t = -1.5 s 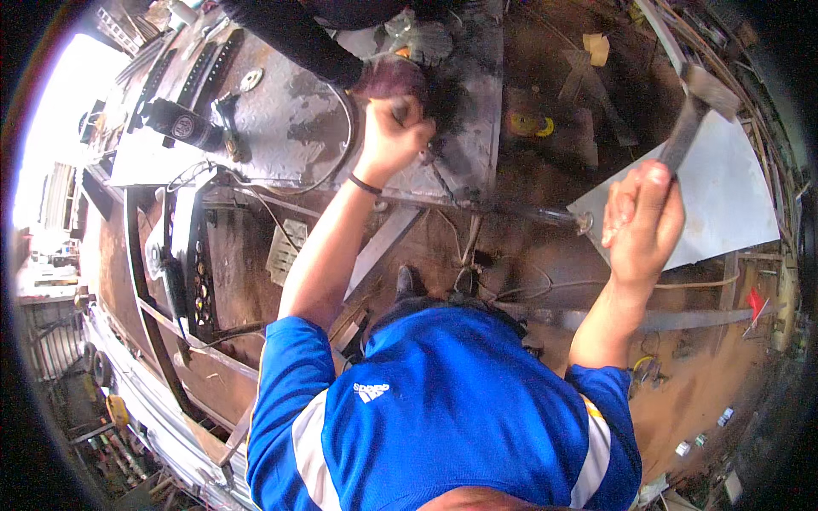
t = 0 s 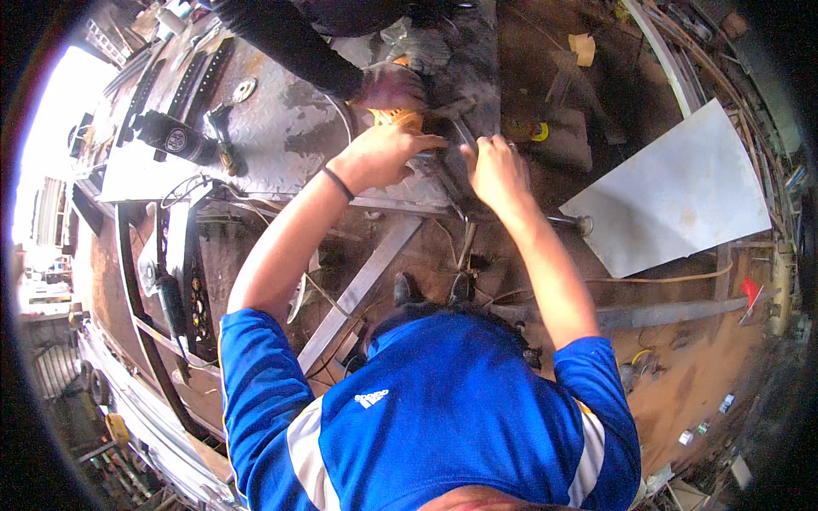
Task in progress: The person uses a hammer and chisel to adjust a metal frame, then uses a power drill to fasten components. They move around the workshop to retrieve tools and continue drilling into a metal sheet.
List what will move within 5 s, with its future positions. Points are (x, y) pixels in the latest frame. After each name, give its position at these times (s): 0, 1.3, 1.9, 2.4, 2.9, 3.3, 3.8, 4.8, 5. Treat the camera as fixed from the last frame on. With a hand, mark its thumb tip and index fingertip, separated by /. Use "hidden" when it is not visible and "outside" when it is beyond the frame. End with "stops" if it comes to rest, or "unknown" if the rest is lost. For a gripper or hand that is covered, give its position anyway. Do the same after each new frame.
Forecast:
steel chisel: (422, 156) hidden hidden (384, 151) hidden hidden hidden hidden hidden
yellow power drill: (399, 118) (399, 118) (399, 118) (399, 118) (399, 117) (393, 117) (390, 103) stops
left hand: (406, 168)/(441, 144) (432, 165)/(454, 139) (430, 139)/(419, 108) (420, 139)/(400, 153) (429, 134)/(393, 144) (428, 135)/(398, 146) (441, 139)/(412, 141) (430, 143)/(420, 155) (432, 141)/(409, 145)
right hand: (467, 148)/(483, 150) (430, 168)/(445, 167) (431, 152)/(450, 148) (423, 167)/(439, 173) (420, 153)/(438, 169) (428, 159)/(438, 170) (435, 153)/(448, 167) (427, 161)/(441, 173) (424, 160)/(442, 177)

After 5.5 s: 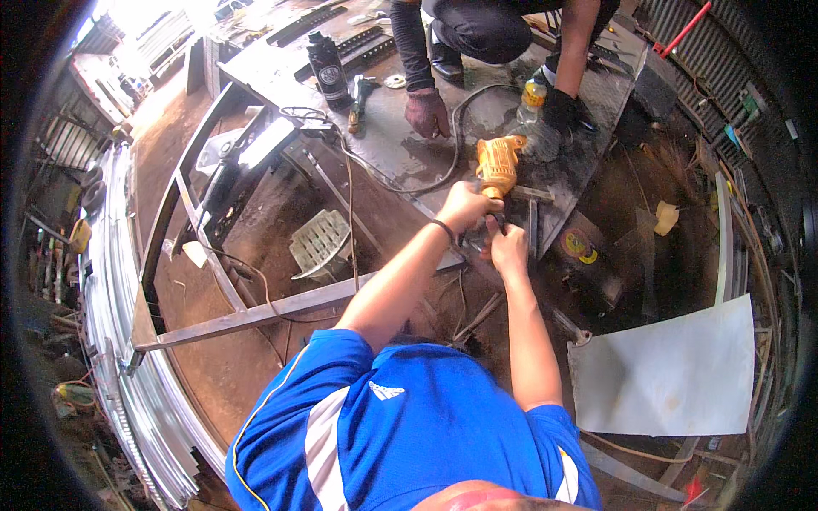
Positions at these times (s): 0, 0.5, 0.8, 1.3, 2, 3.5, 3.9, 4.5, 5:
steel chisel: hidden (469, 174) (471, 171) (471, 176) (421, 200) (378, 212) (404, 228) (467, 188) (465, 282)
metal drill bit: hidden hidden hidden hidden (493, 271) (498, 259) (495, 245) stops
left hand: (501, 202)/(485, 205) (496, 204)/(482, 207) (502, 202)/(488, 202) (506, 204)/(491, 212) (448, 207)/(436, 216) (403, 219)/(381, 226) (430, 240)/(410, 247) (484, 203)/(472, 198) (518, 340)/(504, 260)
right hand: (487, 218)/(491, 238) (488, 222)/(490, 238) (490, 222)/(494, 238) (498, 220)/(497, 237) (498, 286)/(499, 294) (497, 271)/(504, 267) (493, 260)/(497, 257) (500, 243)/(506, 244) (559, 270)/(564, 269)

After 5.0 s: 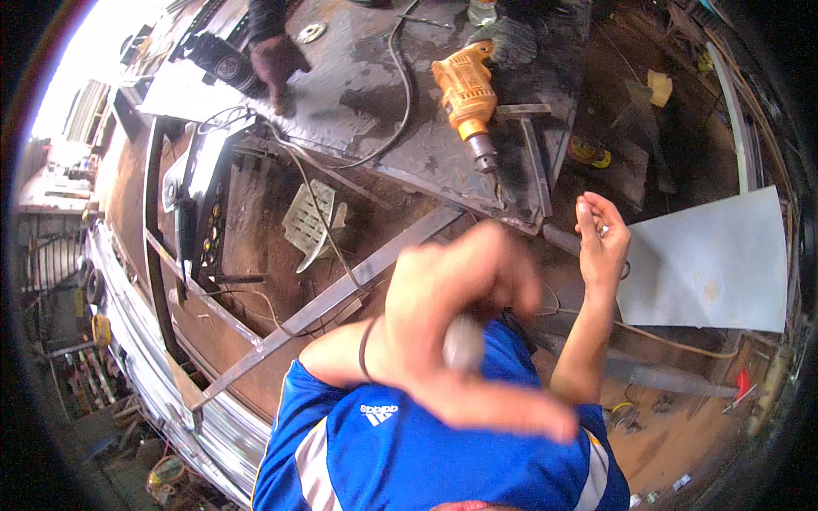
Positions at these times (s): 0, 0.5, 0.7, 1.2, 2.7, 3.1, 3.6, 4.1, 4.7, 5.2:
steel hammer: (529, 133) (529, 133) (529, 133) (529, 133) (529, 133) (529, 133) (529, 133) (526, 128) (581, 141) (627, 226)
steel chisel: (465, 342) (436, 399) (427, 393) (450, 156) (445, 147) (449, 146) (460, 144) (420, 134) (513, 88) (530, 89)
left hand: (551, 407)/(516, 290) (520, 490)/(485, 348) (520, 460)/(476, 323) (476, 169)/(449, 151) (479, 160)/(446, 134) (483, 160)/(454, 136) (493, 158)/(458, 134) (446, 122)/(441, 136) (534, 84)/(523, 102) (545, 100)/(523, 109)
right hand: (579, 204)/(584, 197) (557, 205)/(562, 197) (528, 181)/(538, 171) (471, 146)/(504, 113) (460, 151)/(495, 135) (463, 147)/(494, 135) (474, 145)/(504, 133) (519, 150)/(545, 148) (578, 163)/(574, 177) (608, 234)/(597, 248)

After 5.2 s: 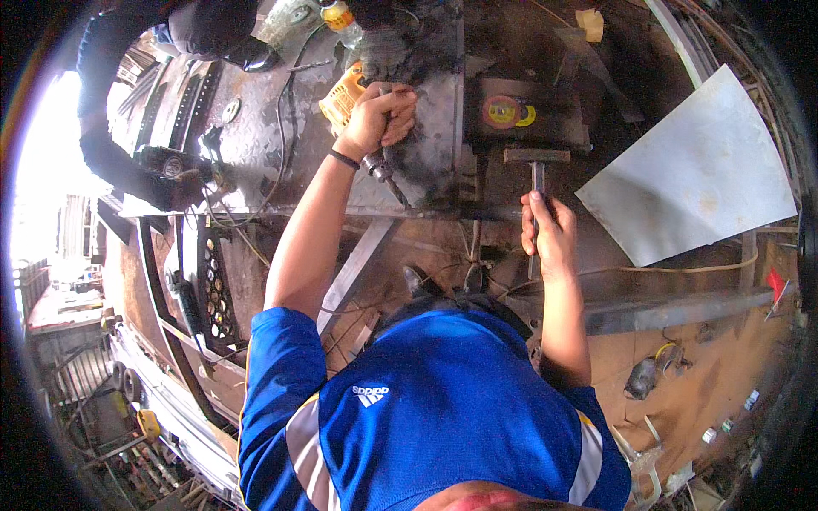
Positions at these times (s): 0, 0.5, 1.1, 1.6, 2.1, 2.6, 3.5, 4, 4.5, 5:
steel hammer: (538, 174) (547, 177) (544, 194) (483, 221) (449, 196) (447, 174) (410, 98) (437, 111) (413, 140) (437, 161)
steel chisel: (390, 91) (407, 98) (409, 100) (409, 102) (420, 100) (427, 118) (429, 127) (399, 102) (392, 117) (421, 144)
left hand: (409, 92)/(392, 111) (424, 115)/(421, 105) (424, 116)/(418, 112) (445, 131)/(410, 123) (445, 121)/(425, 122) (443, 153)/(416, 140) (440, 156)/(421, 147) (436, 134)/(397, 132) (427, 148)/(391, 143) (428, 175)/(412, 164)
right hand: (533, 189)/(529, 208) (541, 201)/(526, 207) (545, 213)/(521, 220) (501, 236)/(484, 249) (479, 217)/(465, 231) (477, 198)/(469, 218) (453, 131)/(480, 146) (469, 148)/(487, 170) (454, 168)/(476, 177) (471, 180)/(481, 185)

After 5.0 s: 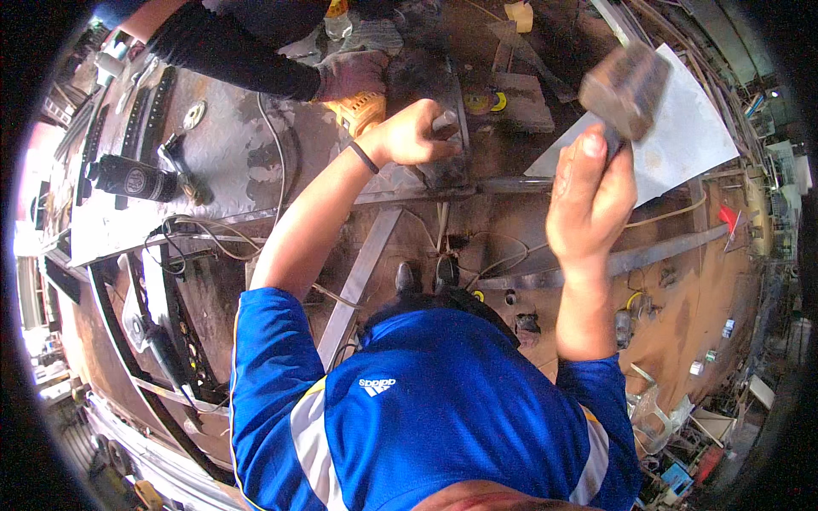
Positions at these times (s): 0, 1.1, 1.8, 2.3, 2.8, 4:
steel hammer: (621, 109) (545, 124) (634, 134) (548, 127) (486, 136) (479, 148)
steel chisel: (442, 123) (433, 114) (417, 85) (423, 106) (446, 130) (432, 129)
left hand: (451, 152)/(433, 143) (447, 141)/(423, 133) (443, 120)/(420, 113) (437, 138)/(418, 125) (444, 145)/(435, 135) (438, 159)/(427, 148)
right hand: (580, 132)/(563, 141) (535, 158)/(535, 174) (597, 162)/(588, 169) (538, 162)/(537, 173) (503, 161)/(509, 172) (477, 178)/(492, 182)

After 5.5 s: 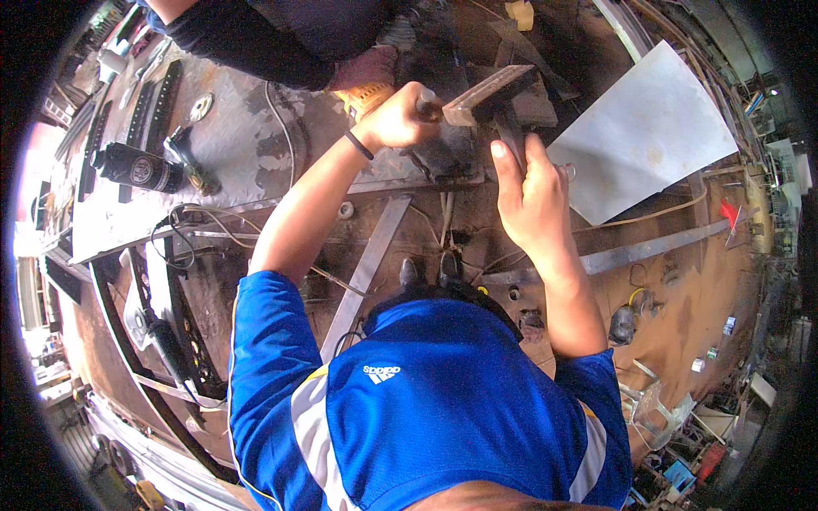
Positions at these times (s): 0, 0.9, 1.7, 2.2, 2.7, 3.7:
steel hammer: (498, 109) (590, 138) (506, 132) (518, 121) (575, 136) (516, 125)
steel chisel: (426, 103) (432, 86) (431, 118) (442, 122) (404, 93) (419, 92)
left hand: (438, 134)/(421, 126) (449, 124)/(424, 107) (435, 145)/(420, 136) (437, 144)/(432, 130) (427, 125)/(403, 114) (435, 122)/(416, 113)
right hand: (496, 150)/(512, 159) (565, 158)/(567, 170) (503, 164)/(512, 168) (506, 150)/(518, 159) (548, 162)/(551, 161) (496, 157)/(513, 165)

